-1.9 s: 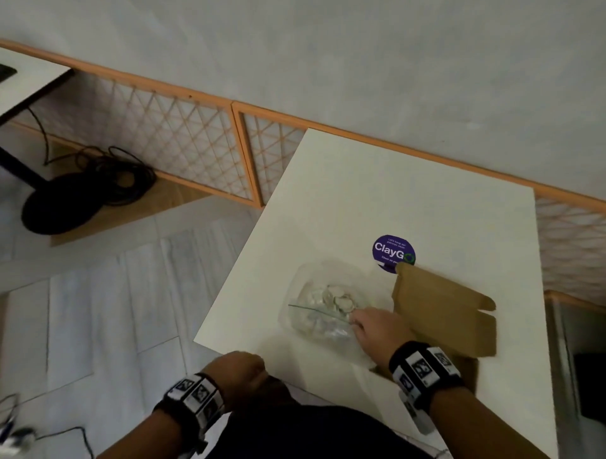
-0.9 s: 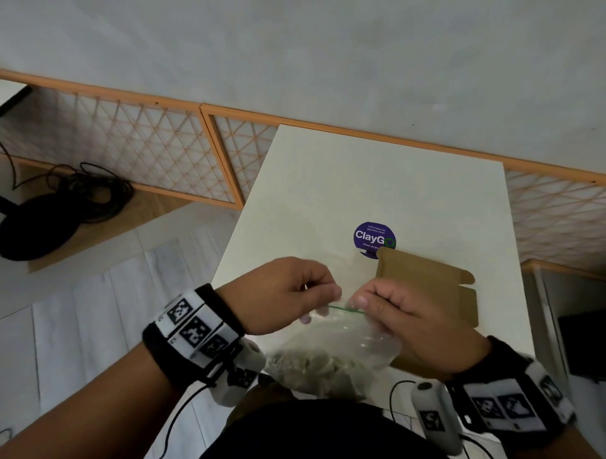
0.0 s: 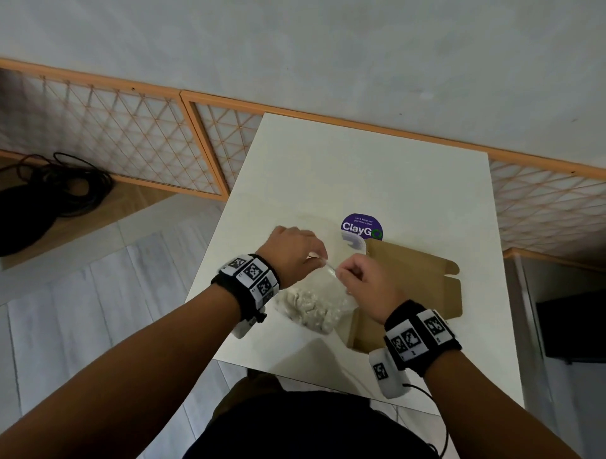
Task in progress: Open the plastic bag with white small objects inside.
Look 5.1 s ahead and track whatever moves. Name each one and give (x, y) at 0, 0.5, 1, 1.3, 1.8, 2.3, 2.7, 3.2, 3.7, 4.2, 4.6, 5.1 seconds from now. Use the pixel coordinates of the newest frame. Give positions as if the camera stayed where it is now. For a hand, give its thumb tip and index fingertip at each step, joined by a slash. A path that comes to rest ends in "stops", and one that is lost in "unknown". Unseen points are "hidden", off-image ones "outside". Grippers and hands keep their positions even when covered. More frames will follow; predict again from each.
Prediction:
clear zip plastic bag of white sachets: (312, 301) (316, 306) (326, 301) (330, 296) (322, 308) (316, 305) (325, 301) (325, 307) (320, 313) (332, 309) (329, 297) (342, 296)
left hand: (323, 259)/(324, 256) (344, 283)/(328, 293) (337, 291)/(337, 302) (309, 302)/(314, 326) (320, 270)/(306, 273) (307, 294)/(286, 266) (301, 271)/(305, 276) (299, 294)/(307, 293) (294, 285)/(282, 303) (297, 285)/(298, 300) (307, 254)/(311, 269) (326, 270)/(322, 290)
right hand: (338, 271)/(339, 277) (337, 284)/(333, 291) (338, 282)/(342, 283) (358, 267)/(359, 269) (335, 283)/(340, 290) (344, 270)/(349, 277) (354, 302)/(356, 305) (361, 299)/(351, 304) (354, 313)/(355, 315) (357, 283)/(352, 285) (359, 300)/(362, 301) (376, 294)/(364, 291)

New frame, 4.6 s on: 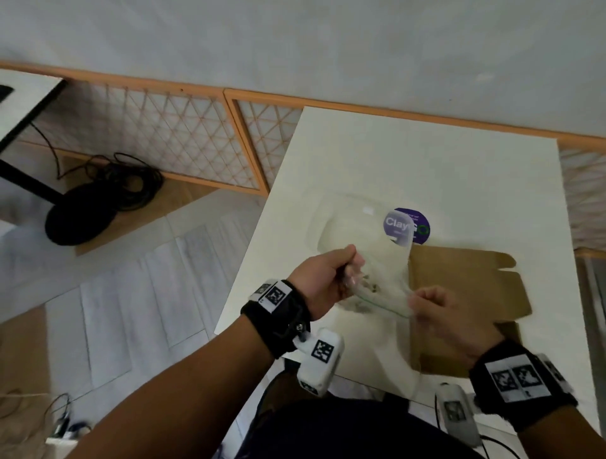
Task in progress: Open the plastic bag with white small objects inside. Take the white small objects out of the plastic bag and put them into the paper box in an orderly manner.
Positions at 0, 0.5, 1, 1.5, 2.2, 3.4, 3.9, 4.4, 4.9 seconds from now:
clear zip plastic bag of white sachets: (375, 294) (389, 294) (388, 296) (379, 295) (380, 290) (370, 293) (369, 312) stops
left hand: (352, 249)/(357, 265) (372, 266)/(369, 287) (358, 268)/(354, 274) (345, 271)/(357, 276) (349, 267)/(346, 271) (339, 257)/(356, 277) (344, 296)/(336, 281) (345, 317)/(348, 285) (360, 329)/(355, 302)
right hand: (406, 299)/(409, 300) (425, 293)/(411, 289) (404, 284)/(392, 282) (423, 288)/(407, 288) (408, 285)/(404, 289) (392, 279)/(385, 287) (376, 295)/(389, 297) (390, 330)/(367, 290) (383, 319)/(368, 298)

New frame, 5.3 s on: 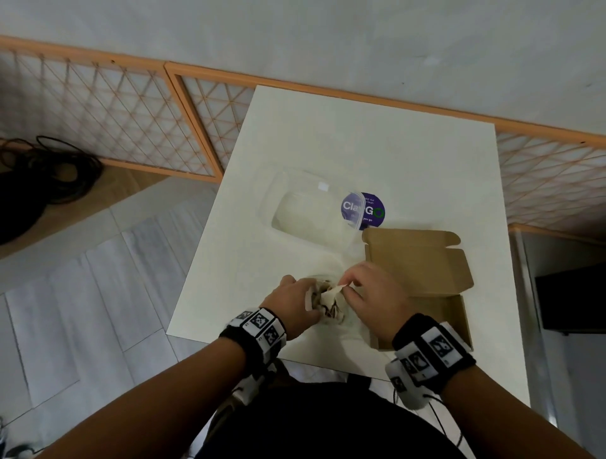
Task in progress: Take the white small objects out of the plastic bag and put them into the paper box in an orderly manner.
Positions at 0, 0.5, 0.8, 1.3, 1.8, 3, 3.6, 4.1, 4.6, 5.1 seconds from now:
clear zip plastic bag of white sachets: (328, 303) (336, 318) (336, 318) (326, 308) (337, 310) stops
small white sachet: (331, 297) (357, 287) (348, 280) (305, 279) (304, 284) (395, 264) (388, 235) (387, 236) (362, 240) (303, 259)
left hand: (322, 311)/(315, 283) (351, 298)/(344, 257) (349, 266)/(355, 256) (309, 269)/(306, 273) (307, 274)/(308, 279) (398, 265)/(394, 268) (391, 249)/(393, 251) (383, 237)/(388, 236) (363, 225)/(371, 214) (305, 246)/(308, 243)
right hand: (345, 286)/(343, 290) (367, 272)/(362, 272) (369, 260)/(365, 254) (321, 336)/(328, 320) (346, 293)/(348, 297) (481, 173)/(473, 177) (405, 219)/(397, 231) (404, 231)/(399, 235) (389, 234)/(377, 225) (323, 314)/(331, 306)

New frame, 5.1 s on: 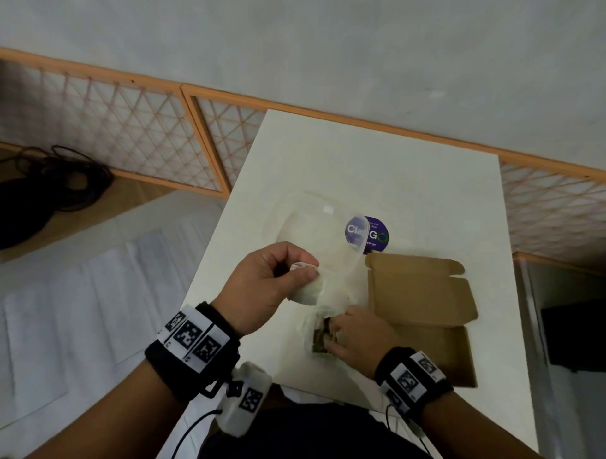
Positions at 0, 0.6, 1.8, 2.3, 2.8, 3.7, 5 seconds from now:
small white sachet: (306, 285) (316, 288) (329, 319) (345, 307) (362, 305) (389, 304) (397, 336)
left hand: (308, 272)/(312, 268) (319, 274)/(321, 273) (334, 310)/(335, 308) (345, 316)/(346, 313) (368, 302)/(368, 299) (394, 298)/(388, 294) (393, 321)/(389, 318)
right hand: (323, 340)/(332, 332) (348, 310)/(354, 314) (365, 308)/(357, 295) (369, 300)/(369, 309) (381, 300)/(379, 306) (397, 305)/(382, 307) (399, 376)/(398, 373)

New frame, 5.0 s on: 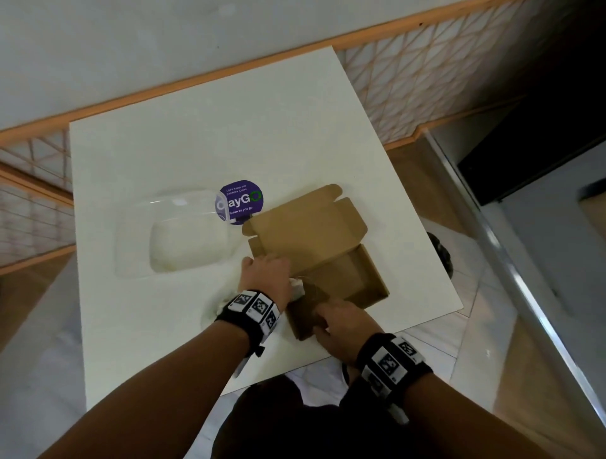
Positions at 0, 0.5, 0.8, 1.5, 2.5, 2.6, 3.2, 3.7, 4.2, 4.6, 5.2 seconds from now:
clear zip plastic bag of white sachets: hidden hidden (233, 325) (226, 322) (228, 310) (226, 311) (222, 329) stops
small white sachet: (296, 289) (292, 291) hidden hidden hidden hidden hidden (286, 295) stops
small white sachet: hidden hidden hidden (197, 325) (133, 364) (135, 360) (164, 328) (154, 338) (132, 352) (139, 359) (153, 329)
left hand: (289, 277)/(286, 274) (278, 268)/(274, 272) (221, 315)/(219, 311) (227, 330)/(217, 289) (167, 332)/(168, 337) (169, 332)/(172, 335) (201, 303)/(203, 300) (185, 311)/(185, 311) (173, 311)/(170, 303) (185, 318)/(184, 318) (192, 294)/(188, 287)
right hand: (314, 324)/(315, 320) (304, 315)/(307, 312) (253, 312)/(251, 312) (232, 313)/(237, 317) (242, 294)/(242, 294) (230, 294)/(242, 298) (210, 292)/(205, 307) (212, 280)/(208, 285) (194, 294)/(187, 302) (195, 278)/(195, 282) (222, 290)/(208, 276)

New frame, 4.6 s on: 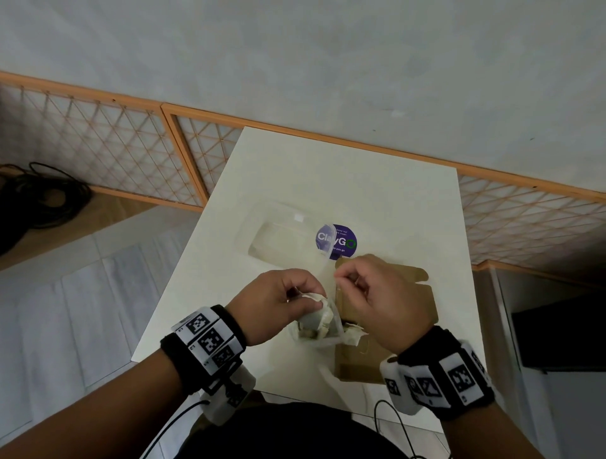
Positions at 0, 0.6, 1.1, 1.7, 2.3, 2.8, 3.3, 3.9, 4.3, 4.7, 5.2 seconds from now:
clear zip plastic bag of white sachets: (315, 328) (315, 328) (315, 328) (322, 313) (320, 315) (322, 310) (319, 311) (314, 314) stops
small white sachet: (317, 310) (325, 297) (381, 311) (353, 352) (353, 334) (353, 329) (353, 331) stops
small white sachet: hidden hidden hidden hidden hidden hidden (331, 311) (335, 298) (353, 285) (353, 282) (359, 279)
small white sachet: hidden hidden hidden hidden hidden hidden hidden (314, 290) (318, 280) (325, 271) (332, 268)
left hand: (317, 303)/(320, 303) (330, 289)/(330, 283) (371, 312)/(368, 299) (312, 321)/(310, 313) (314, 319)/(315, 311) (312, 312)/(316, 311) (320, 305)/(325, 297) (307, 281)/(312, 279) (305, 272)/(316, 266) (314, 260)/(325, 267) (340, 262)/(338, 260)
right hand: (342, 279)/(340, 282) (347, 299)/(340, 283) (375, 324)/(374, 327) (360, 346)/(367, 356) (351, 334)/(356, 332) (351, 330)/(362, 329) (319, 320)/(323, 290) (346, 291)/(336, 285) (350, 285)/(347, 283) (359, 273)/(348, 274) (337, 274)/(338, 286)

